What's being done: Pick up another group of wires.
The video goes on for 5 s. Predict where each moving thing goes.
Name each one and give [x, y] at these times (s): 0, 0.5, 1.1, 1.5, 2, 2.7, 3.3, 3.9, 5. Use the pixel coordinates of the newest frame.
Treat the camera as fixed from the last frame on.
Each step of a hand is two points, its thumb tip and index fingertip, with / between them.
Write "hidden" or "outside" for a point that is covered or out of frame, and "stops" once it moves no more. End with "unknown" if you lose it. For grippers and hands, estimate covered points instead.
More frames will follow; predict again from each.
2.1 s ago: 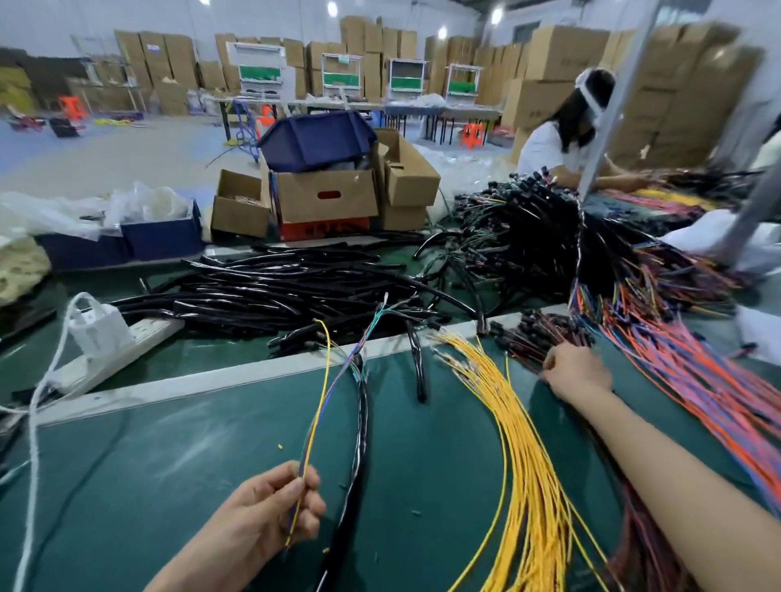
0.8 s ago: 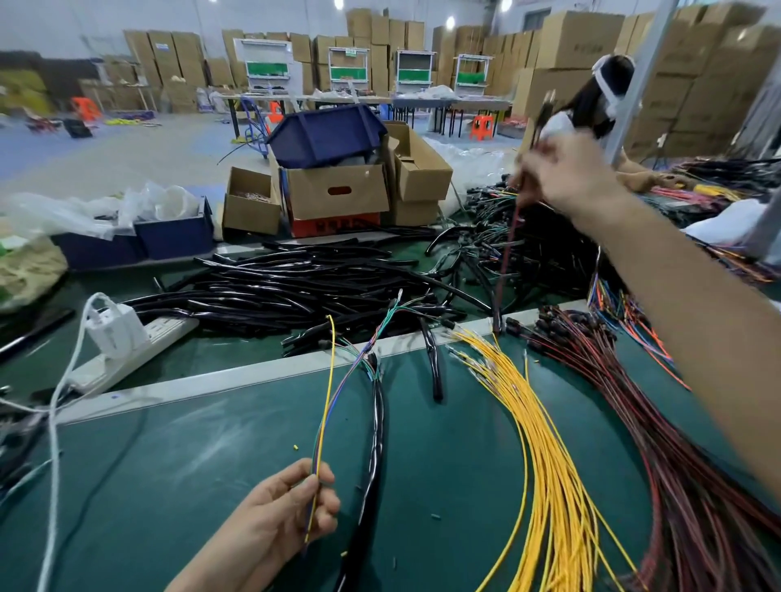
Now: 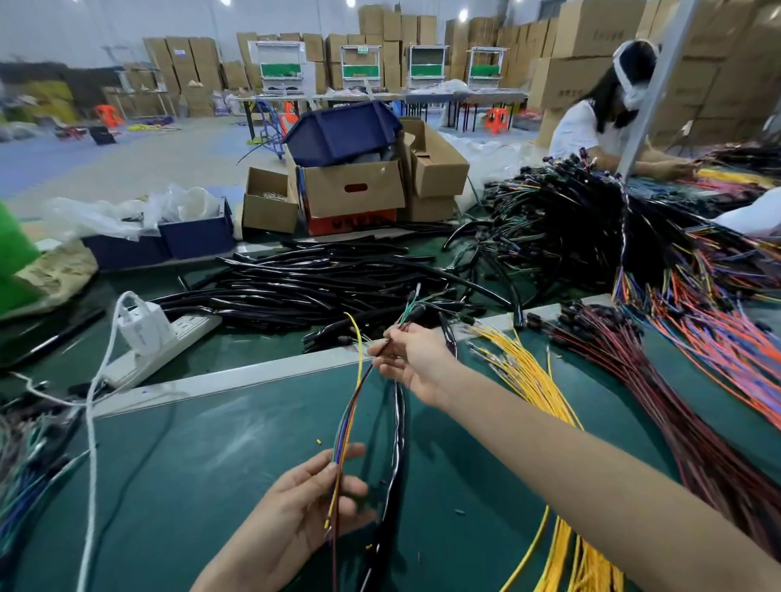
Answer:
bunch of yellow, blue and green wires: [350, 413] [357, 403] [352, 403] [357, 398] [361, 397] [361, 403] [359, 414] [418, 389] [467, 412]
red and black wire pair with connector: [351, 409] [362, 400] [365, 397] [369, 394] [371, 394] [368, 403] [371, 418] [449, 398] [495, 434]
orange and blue wire pair with connector: hidden hidden hidden [762, 332] [766, 366] [494, 320] [384, 428] [465, 406] [502, 435]
left hand: [341, 473]/[368, 459] [336, 475]/[355, 480] [337, 463]/[360, 456] [329, 465]/[369, 455] [322, 471]/[382, 452] [345, 475]/[362, 481] [351, 480]/[374, 466] [367, 489]/[385, 501] [357, 440]/[357, 418]
right hand: [391, 333]/[387, 336] [483, 302]/[482, 315] [715, 356]/[716, 356] [744, 288]/[743, 288] [676, 271]/[680, 293] [510, 215]/[524, 260] [398, 338]/[403, 373] [324, 475]/[335, 433] [391, 440]/[382, 425]

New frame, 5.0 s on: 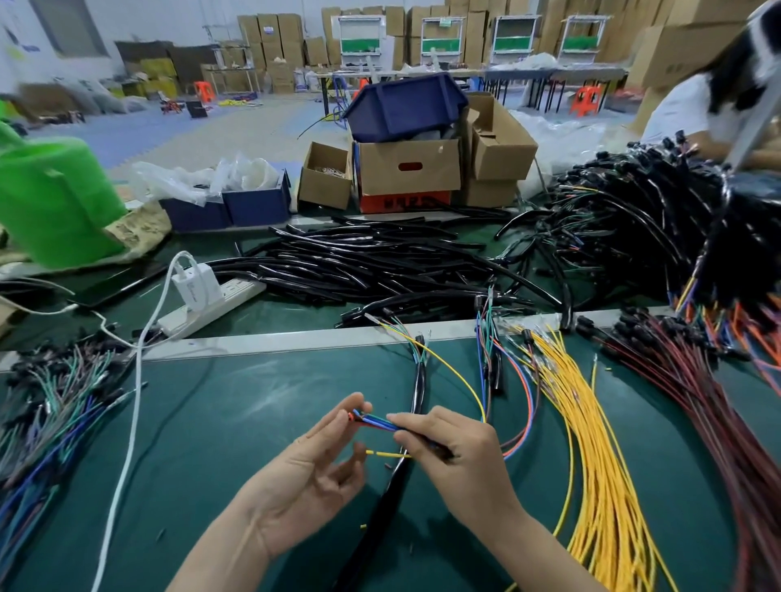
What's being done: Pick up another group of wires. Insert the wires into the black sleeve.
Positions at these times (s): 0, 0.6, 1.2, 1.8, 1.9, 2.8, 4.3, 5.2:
bunch of yellow, blue and green wires: [481, 413] [481, 413] [478, 424] [480, 417] [481, 418] [496, 421] [502, 420] [497, 427]
red and black wire pair with connector: [508, 442] [508, 442] [502, 448] [512, 445] [510, 447] [517, 447] [527, 455] hidden
orange and blue wire pair with connector: [516, 444] [516, 446] [509, 452] [516, 452] [514, 454] [527, 447] [533, 454] [531, 453]
glossy black sleeve: hidden hidden hidden hidden hidden hidden [258, 419] [236, 499]
left hand: [358, 422]/[366, 399] [348, 422]/[373, 420] [359, 440]/[366, 445] [371, 421]/[395, 416] [366, 429]/[381, 421] [385, 405]/[391, 402] [390, 376]/[400, 345] [385, 456]/[394, 434]
right hand: [396, 428]/[389, 411] [393, 431]/[385, 419] [383, 445]/[367, 430] [393, 432]/[386, 427] [391, 437]/[384, 431] [396, 428]/[391, 400] [409, 428]/[404, 418] [399, 454]/[390, 449]

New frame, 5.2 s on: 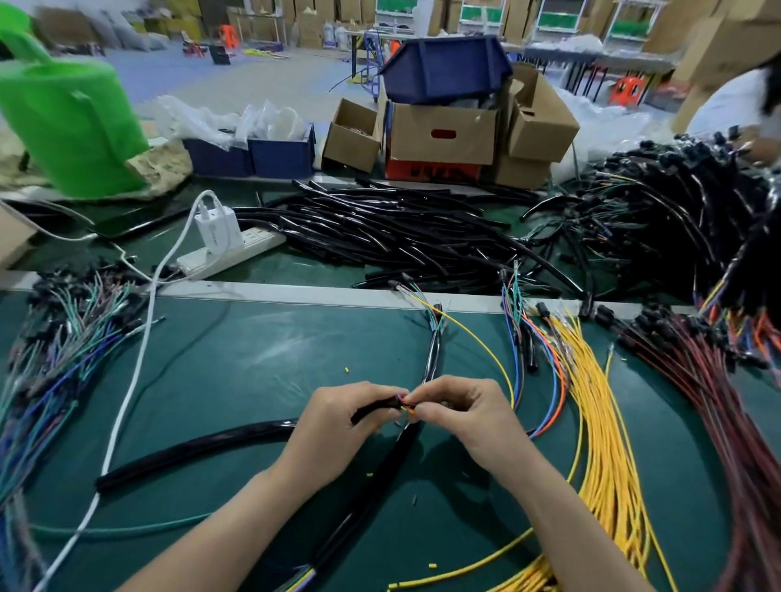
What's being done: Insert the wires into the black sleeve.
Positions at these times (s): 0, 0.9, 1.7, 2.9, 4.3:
bunch of yellow, blue and green wires: [514, 397] [525, 409] [521, 407] [520, 393] [516, 395]
left hand: [397, 412]/[408, 392] [412, 428]/[424, 410] [404, 425]/[412, 419] [413, 433]/[419, 431] [394, 429]/[415, 433]
right hand: [411, 411]/[405, 405] [422, 427]/[413, 423] [407, 428]/[405, 424] [418, 434]/[413, 424] [413, 421]/[410, 416]

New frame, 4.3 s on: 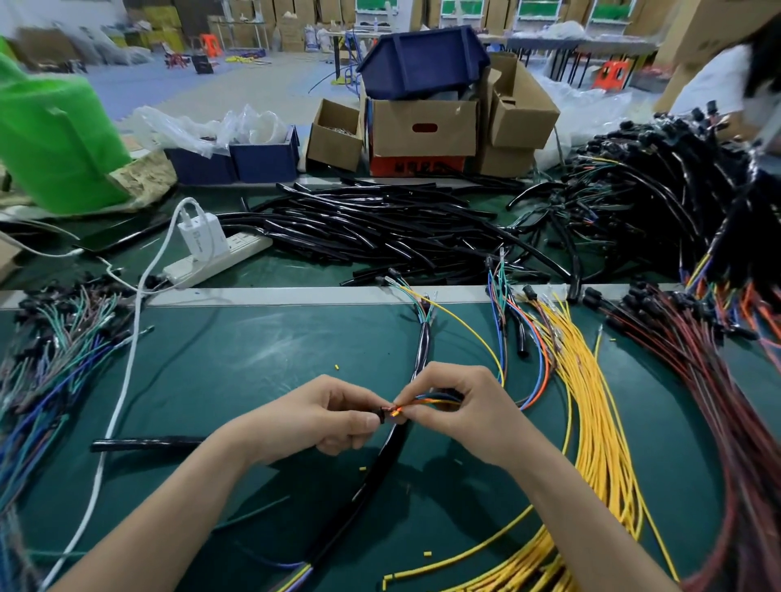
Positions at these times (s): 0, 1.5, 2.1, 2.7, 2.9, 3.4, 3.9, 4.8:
bunch of yellow, blue and green wires: [502, 378] [502, 347] [502, 347] [505, 348] [508, 352] [498, 348] stops
orange and blue wire pair with connector: [530, 402] [538, 393] [536, 390] [542, 400] [543, 401] [540, 392] [541, 395] [540, 387]
glossy black sleeve: [238, 442] [327, 466] [323, 469] [343, 436] [319, 439] [295, 482] [300, 484] [310, 472]
left hand: [382, 420]/[404, 423] [414, 372]/[415, 348] [421, 355]/[422, 339] [415, 356]/[422, 345] [410, 368]/[422, 361] [402, 393]/[423, 366] [396, 377]/[424, 376] [398, 381]/[432, 364]
right hand: [402, 411]/[398, 406] [426, 363]/[425, 356] [429, 352]/[420, 344] [424, 369]/[419, 355] [425, 371]/[419, 363] [422, 374]/[416, 367] [420, 377]/[415, 370] [427, 381]/[421, 377]

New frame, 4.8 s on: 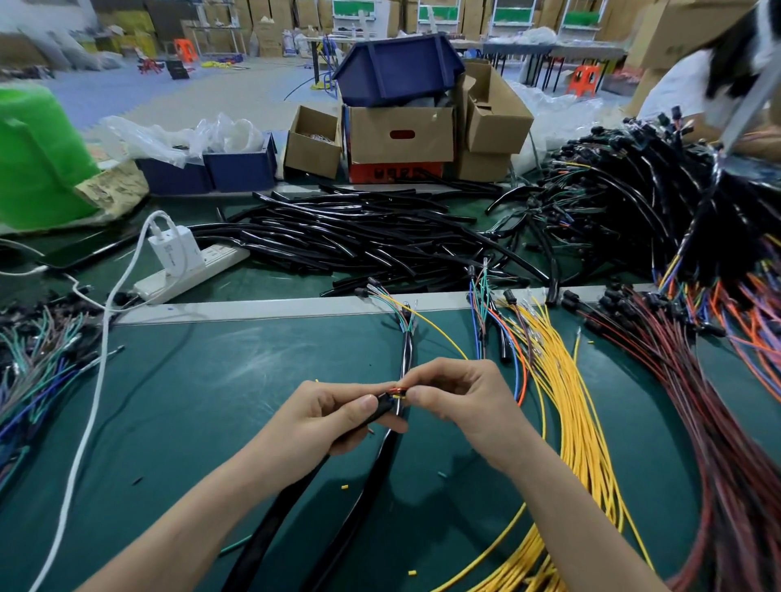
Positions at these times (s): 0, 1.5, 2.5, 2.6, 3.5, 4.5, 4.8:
bunch of yellow, blue and green wires: [476, 356] [484, 372] [483, 375] [483, 375] [490, 371] [489, 377] [489, 387]
orange and blue wire pair with connector: [520, 397] [522, 406] [518, 406] [518, 406] [529, 408] [521, 411] [519, 413]
glossy black sleeve: [287, 498] [300, 505] [291, 508] [286, 504] [271, 500] [258, 504] [240, 503]
left hand: [377, 397]/[411, 379] [385, 416]/[403, 432] [370, 410]/[388, 419] [373, 409]/[398, 421] [386, 404]/[409, 429] [384, 401]/[418, 395] [386, 421]/[390, 459]
right hand: [407, 395]/[401, 391] [402, 412]/[394, 411] [397, 418]/[390, 416] [400, 416]/[396, 415] [413, 413]/[398, 416] [397, 408]/[395, 407] [395, 424]/[394, 427]

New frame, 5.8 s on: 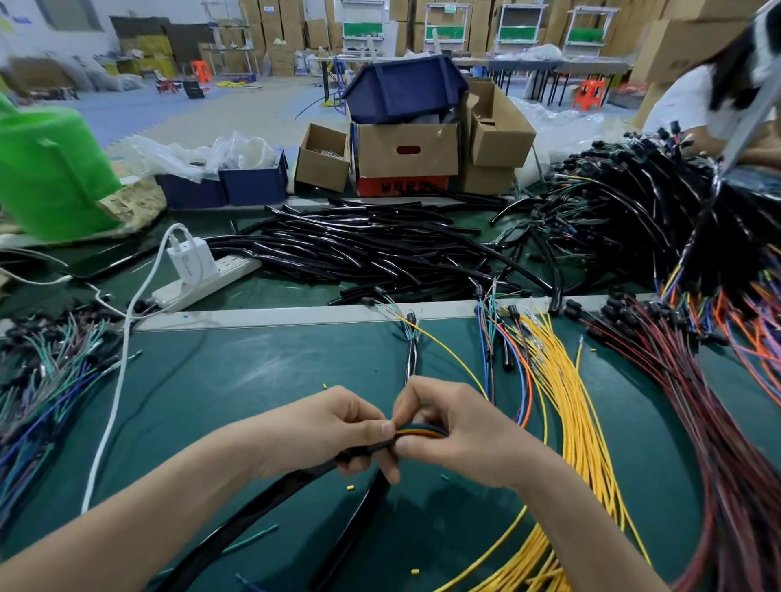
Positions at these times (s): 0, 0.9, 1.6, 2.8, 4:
bunch of yellow, blue and green wires: [483, 391] [378, 392] [340, 350] [369, 373] [397, 391]
orange and blue wire pair with connector: [524, 417] [404, 381] [343, 357] [368, 379] [400, 395]
glossy black sleeve: [262, 500] [239, 496] [113, 474] [207, 467] [192, 474]
left hand: [399, 426]/[394, 461] [348, 406]/[350, 436] [293, 369]/[269, 410] [342, 362]/[346, 419] [346, 400]/[340, 443]
right hand: [396, 442]/[401, 427] [348, 350]/[373, 385] [339, 310]/[365, 330] [364, 372]/[351, 357] [389, 401]/[416, 391]

